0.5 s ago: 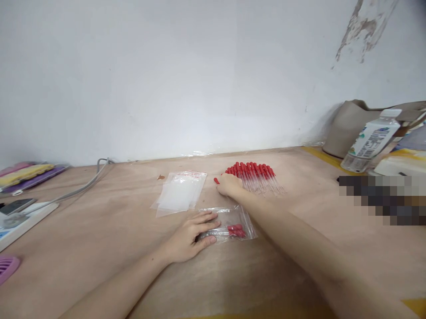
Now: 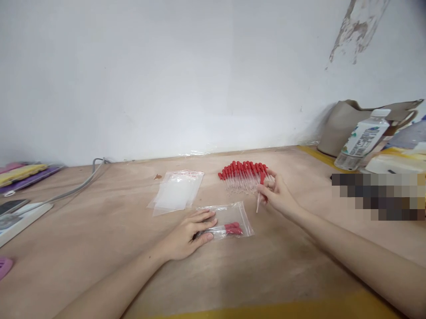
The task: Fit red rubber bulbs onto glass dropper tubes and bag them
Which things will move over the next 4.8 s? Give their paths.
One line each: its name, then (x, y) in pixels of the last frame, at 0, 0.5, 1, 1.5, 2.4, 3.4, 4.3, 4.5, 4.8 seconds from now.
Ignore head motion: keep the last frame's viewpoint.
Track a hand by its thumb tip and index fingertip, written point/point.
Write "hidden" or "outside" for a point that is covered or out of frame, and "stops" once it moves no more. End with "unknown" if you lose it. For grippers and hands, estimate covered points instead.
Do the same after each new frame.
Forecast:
glass dropper with red bulb: (260, 190) (245, 209) (230, 222) (226, 222) stops
glass dropper with red bulb: hidden hidden hidden hidden (260, 189) (233, 217) (226, 217) stops
glass dropper with red bulb: hidden hidden hidden hidden hidden hidden (248, 168) (243, 165) (257, 157)
right hand: (256, 184)/(264, 172) (255, 202)/(253, 201) (244, 217)/(239, 215) (245, 175)/(244, 175) (266, 171)/(266, 176) (245, 214)/(241, 211) (241, 168)/(241, 166) (236, 164)/(236, 163) (249, 155)/(250, 154)

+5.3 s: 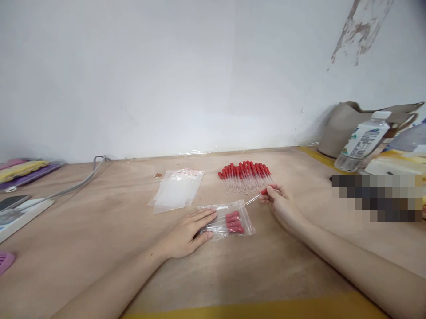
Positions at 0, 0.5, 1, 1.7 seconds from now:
glass dropper with red bulb: (257, 197) (255, 200) (241, 207) (234, 208)
right hand: (266, 185)/(270, 187) (260, 191)/(265, 193) (248, 205)/(251, 202) (242, 208)/(245, 202)

